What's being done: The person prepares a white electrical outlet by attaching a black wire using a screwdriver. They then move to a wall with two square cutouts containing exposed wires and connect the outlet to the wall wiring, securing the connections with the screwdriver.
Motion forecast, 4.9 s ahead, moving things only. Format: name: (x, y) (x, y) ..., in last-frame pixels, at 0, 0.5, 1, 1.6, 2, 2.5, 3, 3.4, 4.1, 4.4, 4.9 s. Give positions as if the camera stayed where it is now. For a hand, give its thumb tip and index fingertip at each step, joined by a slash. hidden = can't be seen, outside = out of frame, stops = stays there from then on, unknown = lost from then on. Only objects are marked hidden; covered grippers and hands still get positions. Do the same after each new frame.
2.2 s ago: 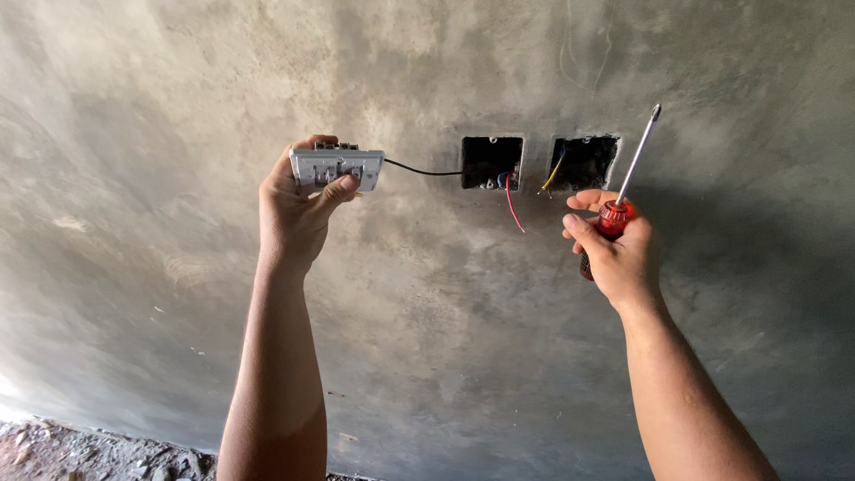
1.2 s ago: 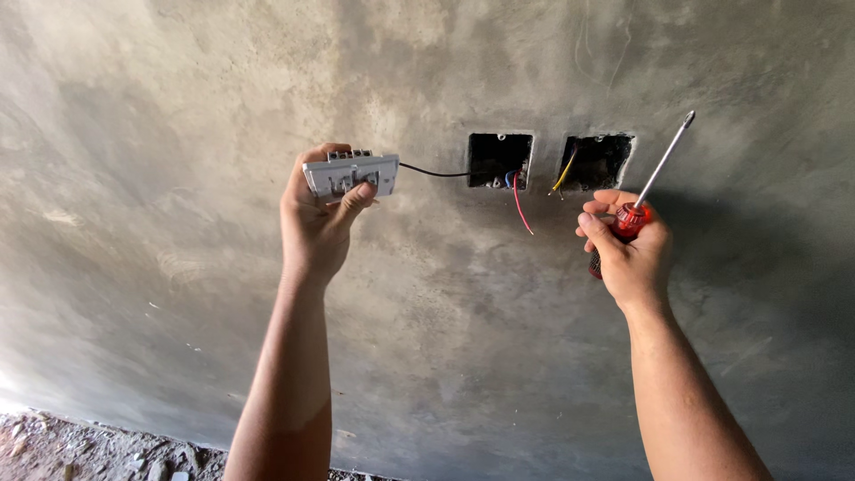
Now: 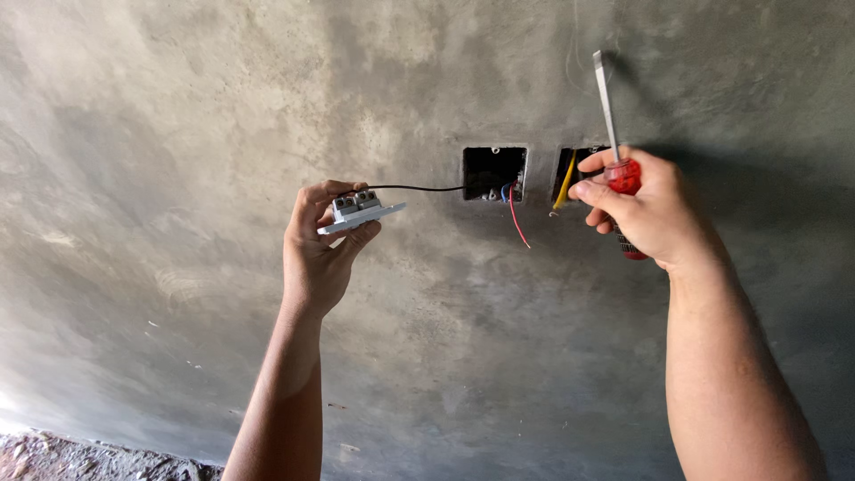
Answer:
white electrical outlet: (361, 215) (365, 217) (342, 196) (344, 197) (352, 197) (364, 194) (396, 239) (393, 249) (397, 250) (409, 238) (433, 242)
red and black screwdriver: (620, 168) (585, 170) (587, 170) (588, 170) (589, 172) (591, 174) (585, 174) (510, 183) (442, 190) (452, 197) (477, 189)
black wire: (419, 188) (420, 191) (414, 166) (418, 181) (423, 185) (430, 181) (438, 191) (434, 193) (421, 205) (418, 207) (452, 205)
left hand: (374, 222)/(350, 191) (379, 224)/(355, 194) (362, 202)/(327, 170) (361, 207)/(332, 168) (368, 206)/(342, 170) (380, 207)/(356, 173) (408, 240)/(396, 213) (400, 252)/(393, 220) (404, 256)/(398, 223) (418, 247)/(409, 211) (434, 240)/(444, 212)
right hand: (580, 188)/(583, 174) (555, 184)/(568, 171) (552, 185)/(555, 177) (552, 185)/(557, 177) (554, 186)/(557, 177) (558, 191)/(555, 184) (547, 187)/(554, 186) (497, 183)/(506, 176) (456, 178)/(447, 182) (452, 187)/(434, 183) (460, 222)/(450, 197)

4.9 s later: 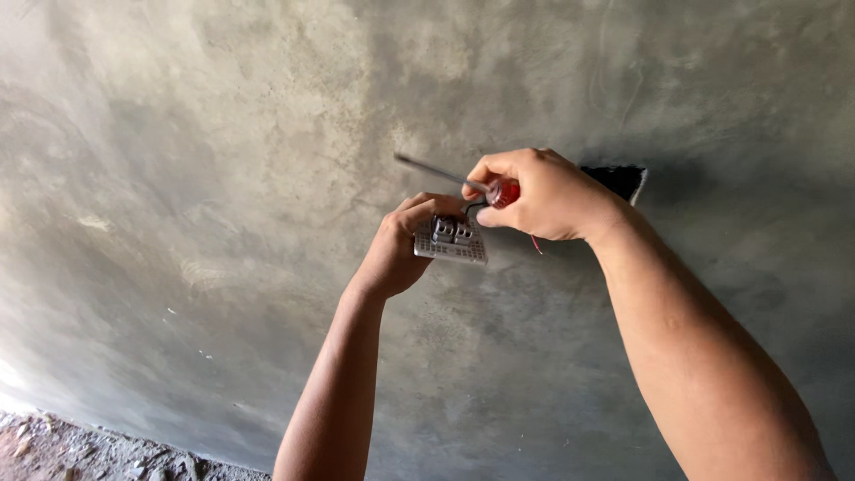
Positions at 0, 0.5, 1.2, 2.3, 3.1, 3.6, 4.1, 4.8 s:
white electrical outlet: (450, 238) (464, 235) (481, 283) (479, 261) (475, 239) (482, 244) (476, 249) (473, 251)
red and black screwdriver: (497, 191) (476, 188) (650, 190) (578, 188) (592, 169) (637, 214) (656, 206) (546, 181)
black wire: (472, 204) (479, 213) (486, 215) hidden hidden (493, 207) (492, 212) (616, 194)
left hand: (451, 236)/(464, 210) (478, 256)/(477, 228) (493, 234)/(475, 208) (484, 208)/(488, 199) (491, 206)/(501, 178) (489, 255)/(476, 216) (462, 259)/(480, 221) (423, 267)/(423, 218)
right hand: (479, 220)/(471, 196) (485, 196)/(473, 196) (609, 183)/(616, 184) (571, 204)/(586, 175) (592, 184)/(607, 183) (608, 198)/(622, 209) (612, 181)/(623, 179) (511, 202)/(499, 195)

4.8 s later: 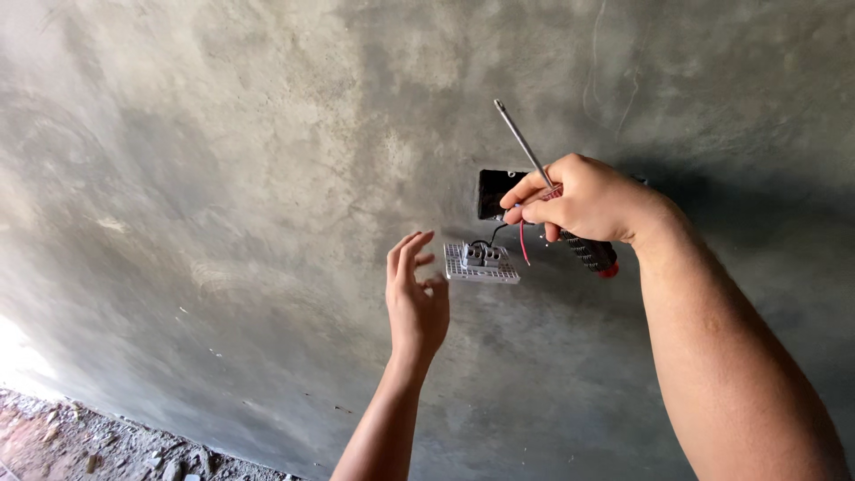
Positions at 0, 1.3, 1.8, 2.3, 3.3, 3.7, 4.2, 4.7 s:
red and black screwdriver: (554, 195) (516, 199) (510, 199) (508, 205) (504, 221) (509, 219) (510, 220) (640, 251)
blue wire: hidden hidden hidden hidden hidden (488, 235) (486, 223) (491, 205)
left hand: (431, 278)/(432, 230) (495, 284)/(481, 233) (494, 277)/(477, 232) (497, 277)/(483, 236) (491, 294)/(471, 232) (485, 280)/(478, 221) (483, 269)/(475, 227) (483, 262)/(474, 224)
right hand: (518, 216)/(507, 209) (488, 232)/(493, 225) (488, 233)/(498, 221) (486, 235)/(496, 225) (488, 227)/(488, 225) (497, 226)/(487, 223) (490, 221)/(489, 220) (619, 303)/(605, 239)

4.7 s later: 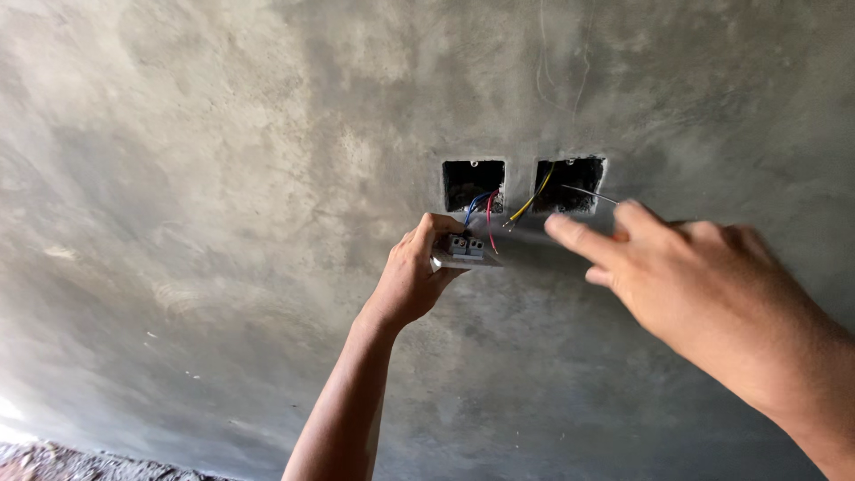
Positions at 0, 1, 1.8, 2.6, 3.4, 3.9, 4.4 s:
red and black screwdriver: (621, 237) (536, 290) (501, 270) (514, 237) (488, 260) (485, 257) (491, 259)
right hand: (608, 289)/(586, 229) (536, 309)/(557, 296) (505, 286)/(533, 257) (549, 230)/(544, 235) (526, 275)/(496, 266) (502, 306)/(513, 245) (502, 301)/(516, 247)

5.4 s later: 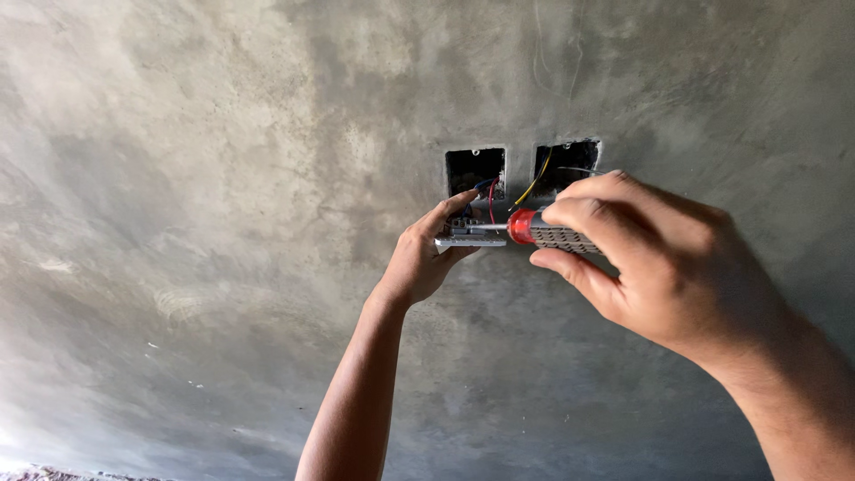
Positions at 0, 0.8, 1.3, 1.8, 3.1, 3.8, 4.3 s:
red and black screwdriver: (524, 227) (494, 235) (498, 232) (481, 237) (483, 236) (492, 230) (629, 202)
right hand: (536, 270)/(558, 218) (536, 260)/(500, 253) (512, 272)/(524, 207) (493, 282)/(491, 258) (512, 289)/(503, 233) (501, 285)/(513, 222) (696, 71)/(688, 69)

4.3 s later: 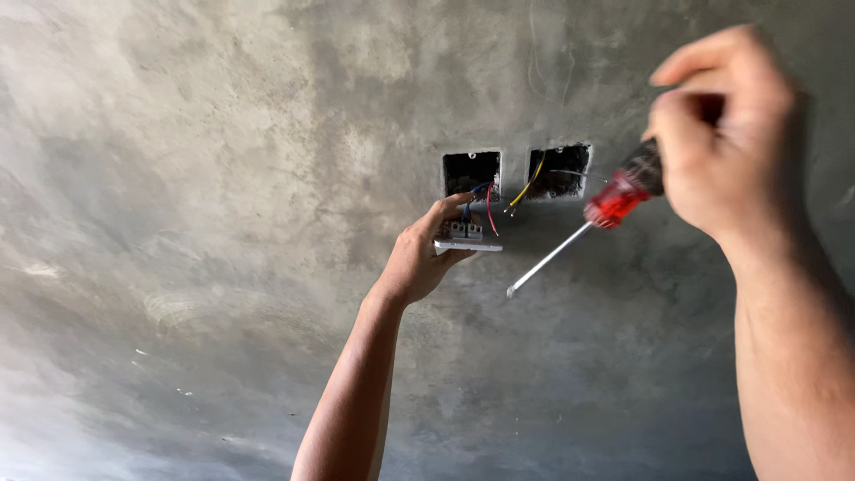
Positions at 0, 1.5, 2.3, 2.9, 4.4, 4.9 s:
white electrical outlet: (466, 239) (464, 260) (467, 265) (464, 266) (477, 246) (476, 243)
red and black screwdriver: (609, 206) (533, 257) (528, 264) (555, 243) (562, 200) (520, 219)
blue wire: (474, 194) (473, 234) (472, 237) (472, 204) stops
left hand: (474, 250)/(465, 193) (441, 271)/(457, 228) (456, 278)/(450, 223) (478, 281)/(461, 241) (485, 258)/(467, 215) (481, 258)/(467, 225)
right hand: (663, 95)/(657, 93) (468, 218)/(474, 226) (475, 220)/(476, 229) (512, 185)/(517, 182) (586, 162)/(631, 170) (516, 194)/(566, 199)

